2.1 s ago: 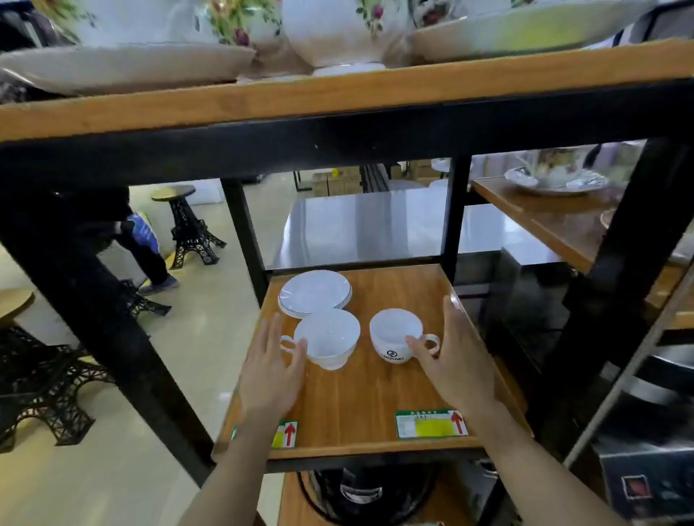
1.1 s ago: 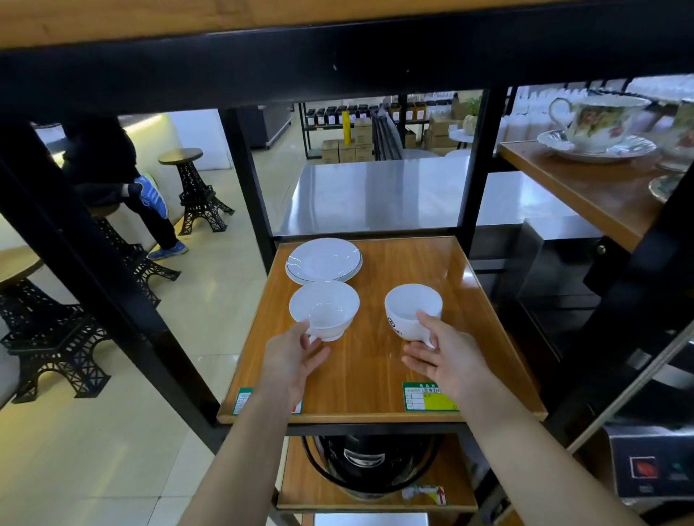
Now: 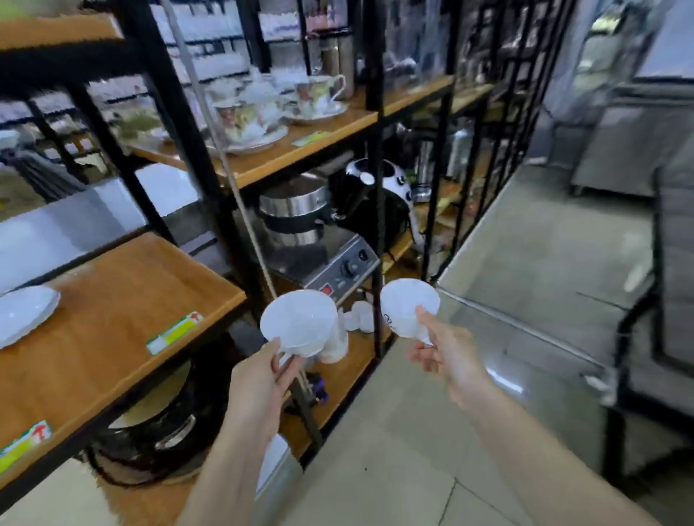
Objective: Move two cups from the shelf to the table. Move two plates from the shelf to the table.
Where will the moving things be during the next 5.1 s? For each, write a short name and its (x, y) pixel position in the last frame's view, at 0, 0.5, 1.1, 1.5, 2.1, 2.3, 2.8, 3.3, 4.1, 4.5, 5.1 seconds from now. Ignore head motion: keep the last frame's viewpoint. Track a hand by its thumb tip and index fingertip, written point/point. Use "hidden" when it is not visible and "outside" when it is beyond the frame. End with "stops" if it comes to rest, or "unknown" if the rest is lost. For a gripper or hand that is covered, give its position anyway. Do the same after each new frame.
wide white cup: (298, 322) (593, 311) outside outside outside outside outside stops
small white cup with logo: (409, 307) outside outside outside outside outside outside stops
left hand: (282, 342)/(287, 338) (583, 319)/(580, 318) outside outside outside outside outside outside (465, 357)/(403, 332) (261, 398)/(197, 394) (67, 351)/(5, 370)
right hand: (413, 311)/(410, 332) outside outside outside outside outside outside outside (510, 326)/(497, 267) (300, 357)/(285, 288) (120, 305)/(129, 257)

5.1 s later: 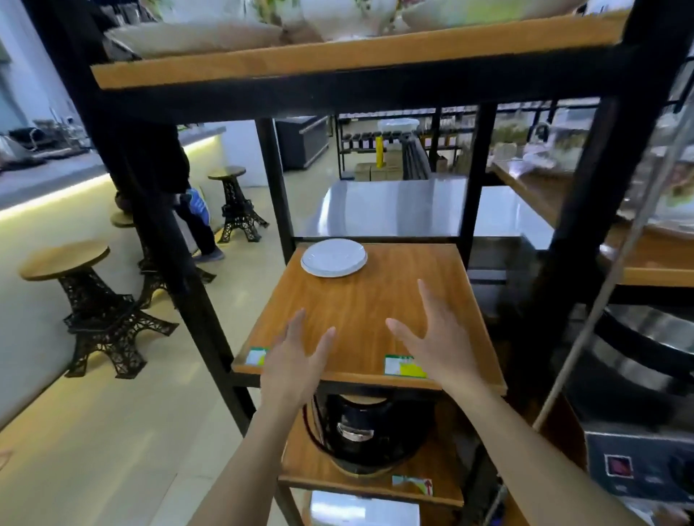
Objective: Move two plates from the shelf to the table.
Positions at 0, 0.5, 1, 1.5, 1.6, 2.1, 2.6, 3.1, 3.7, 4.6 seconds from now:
white saucer with dark rim: (333, 256) (333, 256) (335, 258) (336, 271) (336, 276) (353, 358) outside hidden hidden hidden
left hand: (333, 323)/(301, 303) (314, 255)/(306, 253) (327, 262)/(307, 252) (329, 264)/(311, 267) (329, 273)/(307, 272) (342, 358)/(308, 345) outside unknown
right hand: (386, 314)/(421, 273) (352, 249)/(382, 244) (335, 264)/(370, 259) (341, 285)/(366, 260) (340, 291)/(365, 263) (367, 354)/(402, 329) outside unknown

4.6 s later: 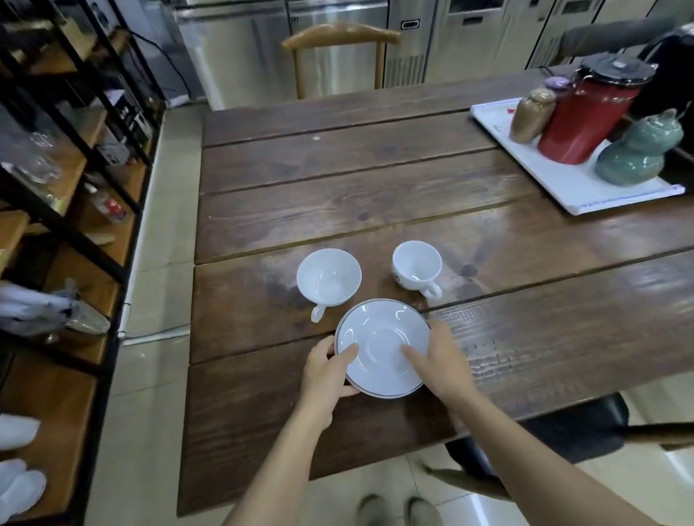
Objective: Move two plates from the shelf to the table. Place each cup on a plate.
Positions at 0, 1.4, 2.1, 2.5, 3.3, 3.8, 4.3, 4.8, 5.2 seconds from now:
small white cup with logo: (416, 266) (416, 266) (416, 266) (416, 266) (414, 264) (503, 259) (513, 286) stops
white saucer with dark rim: (383, 347) (510, 305) (508, 299) (509, 307) stops
left hand: (355, 343)/(352, 335) (474, 320)/(466, 304) (488, 312)/(463, 294) (434, 250)/(432, 246) (429, 284)/(412, 246) (513, 281)/(494, 238) (530, 309)/(509, 263) (498, 284)/(462, 230) (373, 275)/(336, 224)
right hand: (402, 345)/(421, 328) (523, 298)/(552, 289) (522, 292)/(541, 290) (497, 249)/(503, 237) (425, 287)/(412, 238) (508, 277)/(500, 235) (515, 307)/(505, 264) (558, 280)/(524, 232) (403, 286)/(393, 225)

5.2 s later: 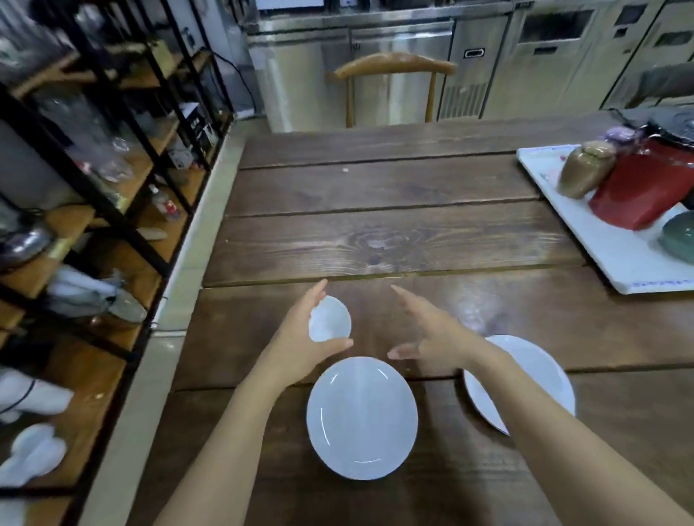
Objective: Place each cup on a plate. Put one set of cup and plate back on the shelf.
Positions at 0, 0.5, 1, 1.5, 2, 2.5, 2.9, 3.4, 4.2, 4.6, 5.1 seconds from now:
wide white cup: (330, 320) (313, 326) (324, 334) (356, 402) (357, 408) (357, 403) (361, 402) (260, 467) hidden hidden hidden
plain white plate: (362, 418) (362, 418) (362, 418) (362, 418) (362, 418) (361, 443) (364, 443) (285, 507) hidden hidden hidden
left hand: (352, 338)/(325, 276) (307, 351)/(296, 302) (319, 359)/(303, 307) (354, 430)/(331, 374) (357, 432)/(335, 383) (323, 381)/(315, 383) (323, 390)/(321, 400) (191, 482)/(214, 452) unknown
right hand: (386, 354)/(390, 282) (318, 364)/(321, 301) (327, 371)/(327, 304) (362, 447)/(351, 368) (388, 441)/(364, 365) (388, 384)/(391, 392) (391, 378)/(401, 391) (290, 422)/(303, 411) unknown

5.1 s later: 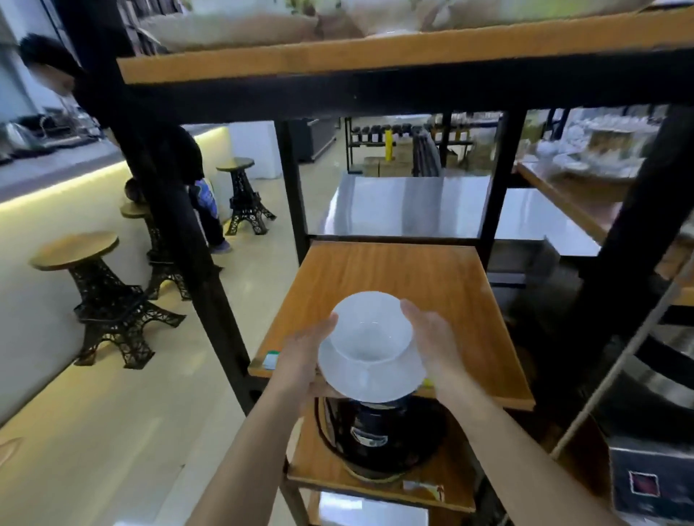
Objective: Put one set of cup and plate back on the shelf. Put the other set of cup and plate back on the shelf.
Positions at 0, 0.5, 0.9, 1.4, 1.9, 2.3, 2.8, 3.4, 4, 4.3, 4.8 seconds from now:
wide white cup: (371, 329) (337, 276) (330, 274) stops
plain white plate: (372, 370) (340, 304) (333, 299) stops
left hand: (338, 312)/(336, 323) (314, 268)/(312, 286) (307, 266)/(304, 283) (305, 264)/(305, 284) (321, 282)/(295, 270) (396, 355)/(367, 311) unknown
right hand: (403, 299)/(401, 314) (360, 255)/(360, 273) (348, 252)/(350, 277) (346, 246)/(351, 278) (360, 286)/(386, 257) (421, 361)/(460, 302) unknown

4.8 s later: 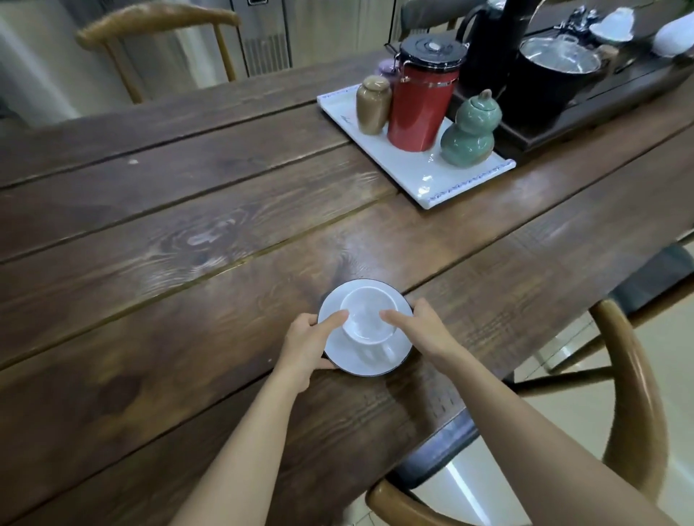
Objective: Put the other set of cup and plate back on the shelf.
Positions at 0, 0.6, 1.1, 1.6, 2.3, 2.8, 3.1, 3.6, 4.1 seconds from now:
small white cup with logo: (369, 316) (231, 494) hidden hidden hidden hidden hidden hidden hidden
white saucer with dark rim: (365, 346) outside hidden hidden hidden hidden hidden hidden hidden
left hand: (346, 308)/(333, 320) outside unknown
right hand: (381, 312)/(396, 319) (245, 459)/(268, 420) unknown

